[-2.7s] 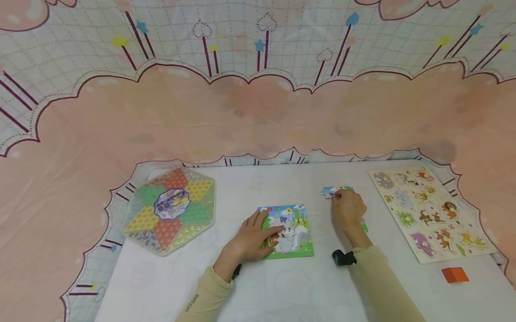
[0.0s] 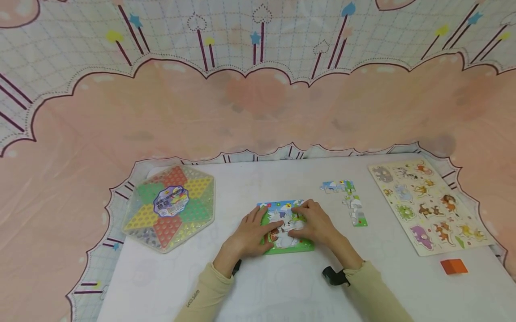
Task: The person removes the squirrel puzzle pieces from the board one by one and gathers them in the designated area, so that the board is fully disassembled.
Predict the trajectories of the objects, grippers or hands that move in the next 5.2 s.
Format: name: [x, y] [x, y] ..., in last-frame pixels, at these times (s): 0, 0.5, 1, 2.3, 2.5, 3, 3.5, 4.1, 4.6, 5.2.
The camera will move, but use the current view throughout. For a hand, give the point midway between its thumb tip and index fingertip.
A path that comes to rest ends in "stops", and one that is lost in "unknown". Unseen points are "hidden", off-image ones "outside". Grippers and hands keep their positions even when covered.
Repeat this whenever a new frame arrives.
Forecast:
squirrel face puzzle piece: [285, 219] [287, 220] [288, 220] [329, 200] [332, 199] [335, 199] stops
right hand: [285, 222] [281, 226] [283, 227] [323, 207] [326, 206] [329, 205] [329, 206] [327, 204] [324, 200] [306, 215]

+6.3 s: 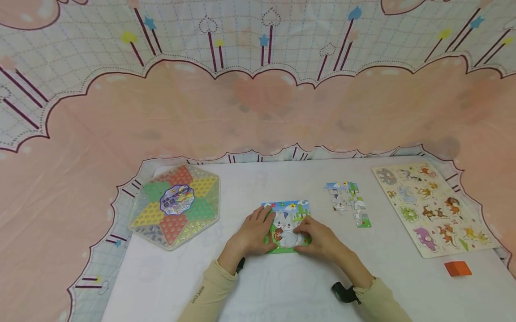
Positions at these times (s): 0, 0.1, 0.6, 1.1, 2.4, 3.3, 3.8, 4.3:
squirrel body puzzle piece: [289, 239] [290, 239] [290, 239] [291, 238] [317, 224] [343, 220] stops
right hand: [289, 242] [289, 242] [288, 242] [286, 241] [315, 224] [338, 220] [341, 222] [340, 225]

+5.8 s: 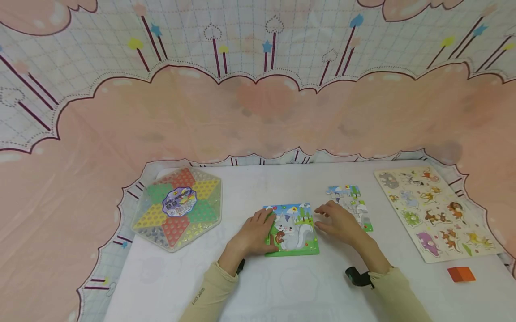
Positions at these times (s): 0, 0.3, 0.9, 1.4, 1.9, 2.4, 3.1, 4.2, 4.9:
treetop corner puzzle piece: [274, 211] [274, 211] [274, 211] [275, 213] [275, 213] [276, 212] [307, 213] [311, 211] [321, 199]
right hand: [310, 219] [287, 223] [273, 224] [271, 222] [271, 221] [277, 215] [309, 214] [312, 212] [320, 202]

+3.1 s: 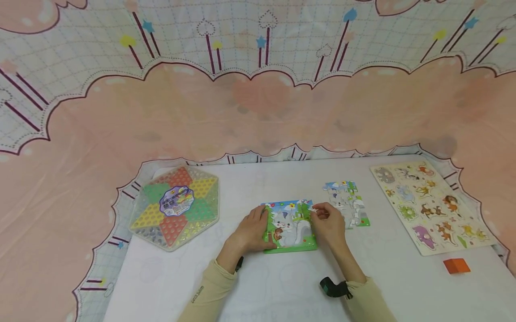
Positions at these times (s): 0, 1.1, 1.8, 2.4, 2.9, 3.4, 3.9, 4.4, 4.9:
treetop corner puzzle piece: [305, 209] [308, 207] [318, 195] [319, 189] stops
right hand: [307, 211] [309, 208] [317, 198] [319, 191] [317, 190] [316, 194] stops

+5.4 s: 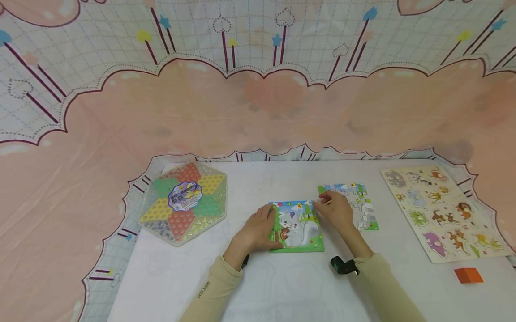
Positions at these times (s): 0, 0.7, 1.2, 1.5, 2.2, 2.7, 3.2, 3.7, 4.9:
right hand: [311, 201] [292, 214] [284, 220] [281, 224] stops

